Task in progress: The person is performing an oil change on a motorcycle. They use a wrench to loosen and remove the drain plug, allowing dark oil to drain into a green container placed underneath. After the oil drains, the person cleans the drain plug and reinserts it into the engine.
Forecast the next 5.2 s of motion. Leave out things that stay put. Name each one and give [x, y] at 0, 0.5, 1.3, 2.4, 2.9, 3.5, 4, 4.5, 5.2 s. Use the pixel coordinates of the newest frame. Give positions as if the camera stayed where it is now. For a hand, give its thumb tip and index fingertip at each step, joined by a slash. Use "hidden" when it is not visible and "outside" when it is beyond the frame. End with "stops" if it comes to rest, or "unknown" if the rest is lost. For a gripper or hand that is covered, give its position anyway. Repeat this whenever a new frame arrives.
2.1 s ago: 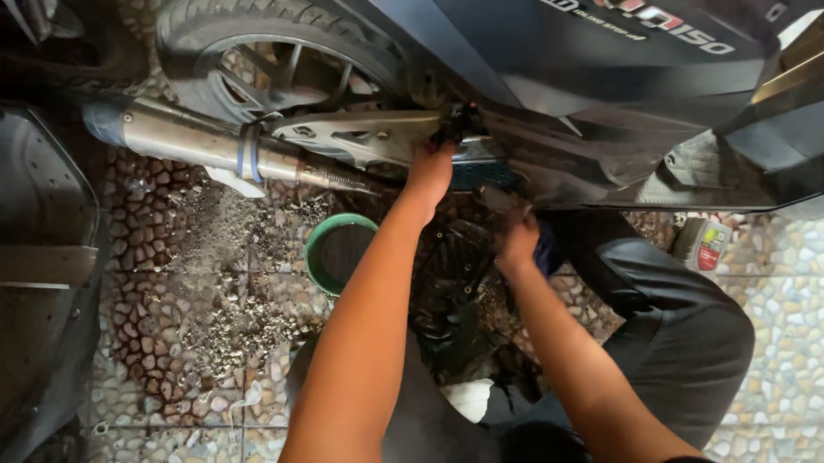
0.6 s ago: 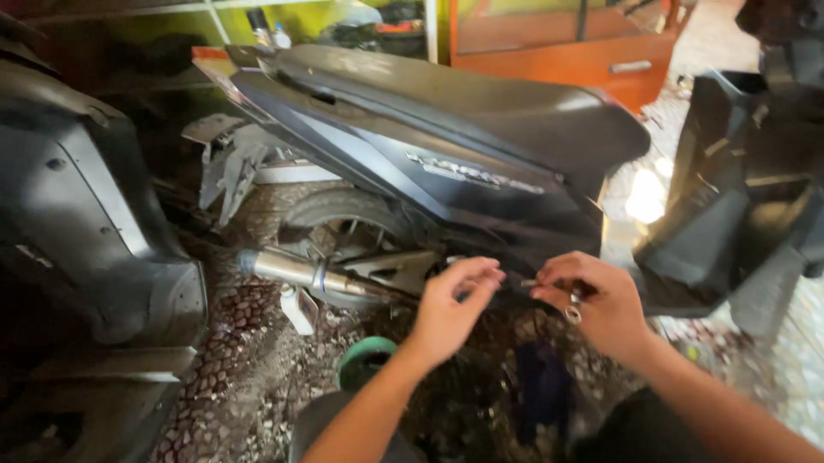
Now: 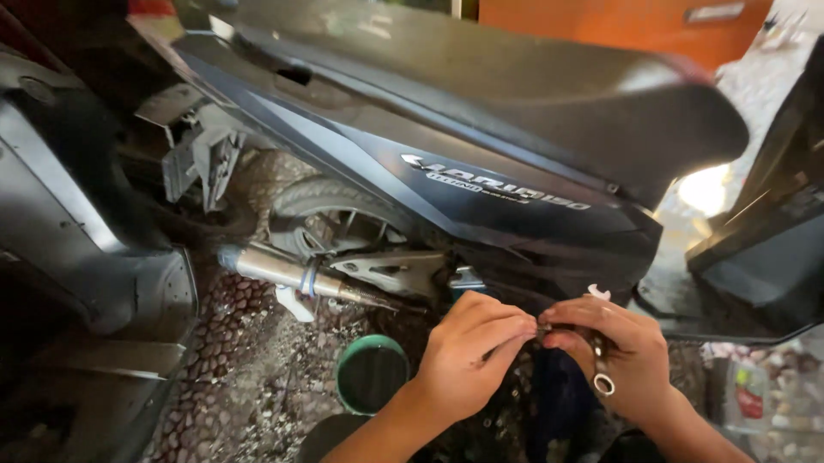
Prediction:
silver combination wrench: [600, 350] [575, 326] [559, 330] [572, 329] [574, 329] [581, 327] [574, 318] [578, 316] hidden
small metal drain plug bolt: [541, 329] [517, 313] [506, 312] [507, 312] [509, 316] [515, 314] [529, 319] [537, 315] [511, 316]
left hand: [529, 333]/[528, 324] [506, 317]/[506, 309] [489, 314]/[487, 302] [492, 319]/[491, 300] [494, 319]/[494, 300] [495, 316]/[490, 283] [490, 319]/[501, 293] [500, 330]/[503, 309] [495, 318]/[488, 298]
right hand: [550, 337]/[555, 320] [532, 320]/[534, 309] [522, 321]/[526, 305] [521, 324]/[517, 312] [524, 329]/[523, 315] [534, 323]/[532, 312] [541, 316]/[531, 312] [548, 304]/[539, 302] [531, 328]/[529, 315]

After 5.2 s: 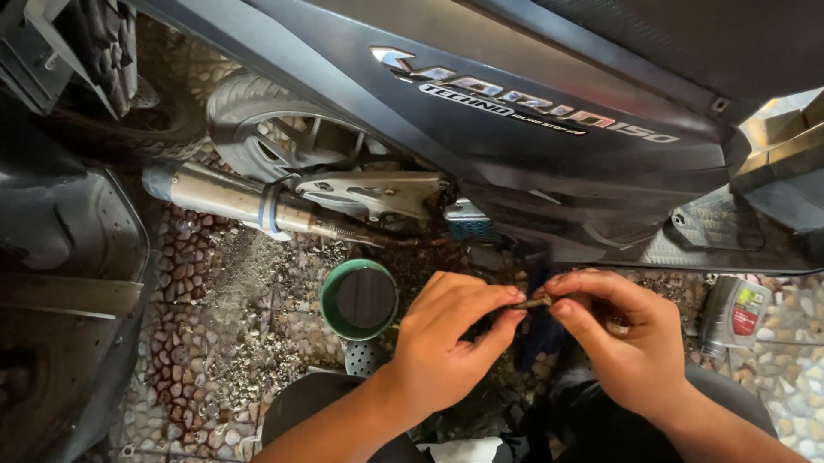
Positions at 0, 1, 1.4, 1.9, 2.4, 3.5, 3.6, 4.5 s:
small metal drain plug bolt: [537, 302] [534, 310] [530, 303] [533, 284] [471, 332] hidden hidden [387, 287]
left hand: [517, 315]/[511, 293] [516, 318]/[509, 296] [508, 311]/[505, 290] [476, 277]/[469, 238] [370, 213]/[360, 192] [242, 232]/[232, 218] [235, 237]/[226, 222] [189, 262]/[178, 245]
right hand: [559, 307]/[556, 290] [554, 300]/[543, 290] [562, 299]/[545, 288] [545, 303]/[542, 287] [464, 338]/[465, 332] [342, 269]/[334, 265] [360, 282]/[357, 280] [385, 290]/[387, 286]

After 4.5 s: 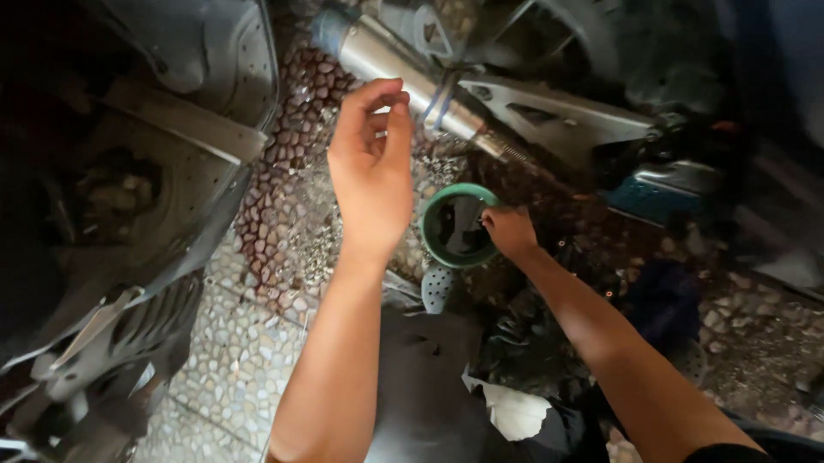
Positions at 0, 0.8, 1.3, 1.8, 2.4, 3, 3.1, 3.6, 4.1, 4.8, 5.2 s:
small metal drain plug bolt: [485, 220] [481, 215] [478, 219] hidden hidden hidden hidden hidden [499, 240] [721, 278] outside
left hand: [404, 112]/[399, 87] [362, 126]/[356, 103] [396, 124]/[393, 102] [401, 123]/[396, 101] [396, 122]/[392, 103] [410, 127]/[406, 106] [415, 128]/[413, 107] [425, 125]/[424, 105] [451, 111]/[451, 93] [650, 195]/[663, 173] outside
right hand: [483, 222]/[486, 219] [484, 218]/[483, 217] [485, 217]/[481, 211] [486, 218]/[488, 218] [487, 222]/[493, 227] [487, 230]/[489, 230] [484, 232]/[487, 235] [486, 238]/[485, 242] [505, 243]/[506, 239] [738, 291]/[725, 274] outside

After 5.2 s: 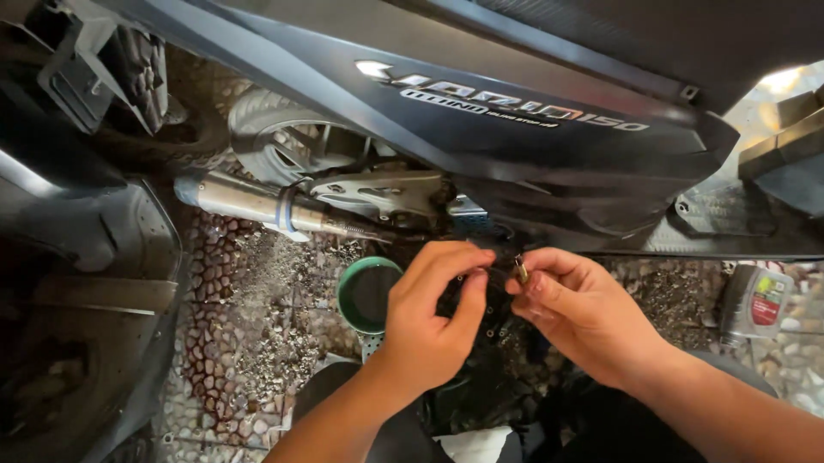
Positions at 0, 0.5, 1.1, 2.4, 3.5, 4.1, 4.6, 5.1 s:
small metal drain plug bolt: [521, 271] [567, 275] [568, 307] [565, 304] [553, 289] [557, 296] [550, 296] [557, 299]
left hand: [479, 273]/[483, 254] [509, 250]/[513, 234] [506, 291]/[514, 273] [542, 348]/[548, 299] [535, 345]/[544, 302] [536, 346]/[544, 307] [535, 339]/[545, 307] [532, 337]/[538, 297]
right hand: [540, 276]/[523, 269] [584, 288]/[575, 274] [566, 316]/[602, 308] [562, 307]/[590, 298] [570, 297]/[584, 282] [578, 301]/[587, 283] [571, 305]/[578, 287] [579, 304]/[585, 286]

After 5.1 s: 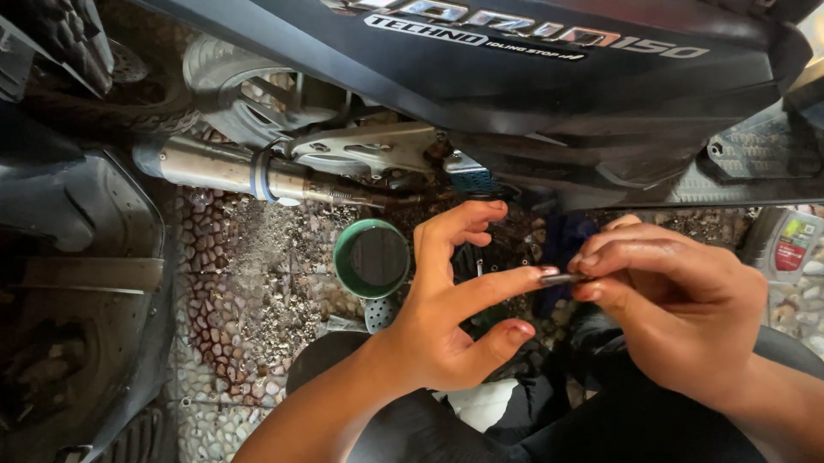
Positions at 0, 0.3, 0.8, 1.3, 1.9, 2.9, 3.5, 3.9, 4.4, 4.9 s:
small metal drain plug bolt: [560, 279] [554, 281] [561, 280] [569, 255] [542, 271] [532, 266] [574, 252] [546, 254] [565, 229] [559, 226]
left hand: [528, 326]/[537, 281] [538, 340]/[552, 292] [528, 337]/[541, 272] [516, 329]/[565, 272] [529, 286]/[534, 271] [513, 276]/[524, 255] [540, 294]/[538, 257] [528, 316]/[549, 239] [479, 260]/[547, 231] [448, 245]/[552, 234]
right hand: [586, 284]/[595, 265] [580, 284]/[583, 268] [587, 284]/[593, 263] [587, 263]/[608, 247] [561, 284]/[551, 271] [541, 276]/[548, 253] [599, 239]/[591, 216] [578, 255]/[577, 239] [585, 247]/[596, 228] [561, 246]/[577, 231]

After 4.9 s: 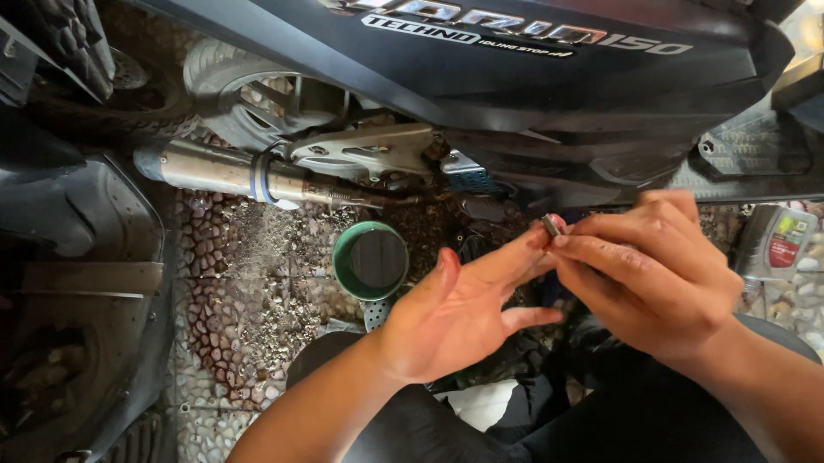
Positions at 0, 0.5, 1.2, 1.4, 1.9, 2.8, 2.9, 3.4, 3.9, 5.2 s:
small metal drain plug bolt: [551, 228] [537, 236] [572, 220] [575, 202] [560, 239] [577, 238] [574, 241] [565, 251] [546, 282] [508, 263]
left hand: [441, 249]/[545, 235] [488, 306]/[533, 227] [493, 311]/[545, 241] [484, 314]/[553, 258] [522, 295]/[531, 228] [508, 276]/[522, 229] [510, 279]/[525, 224] [519, 296]/[538, 251] [530, 294]/[538, 265] [504, 272]/[508, 250]
right hand: [554, 247]/[568, 233] [554, 256]/[565, 238] [576, 222]/[596, 209] [585, 220]/[595, 198] [587, 240]/[575, 226] [577, 256]/[617, 232] [573, 256]/[615, 234] [567, 260]/[625, 246] [545, 289]/[587, 267] [570, 269]/[542, 260]

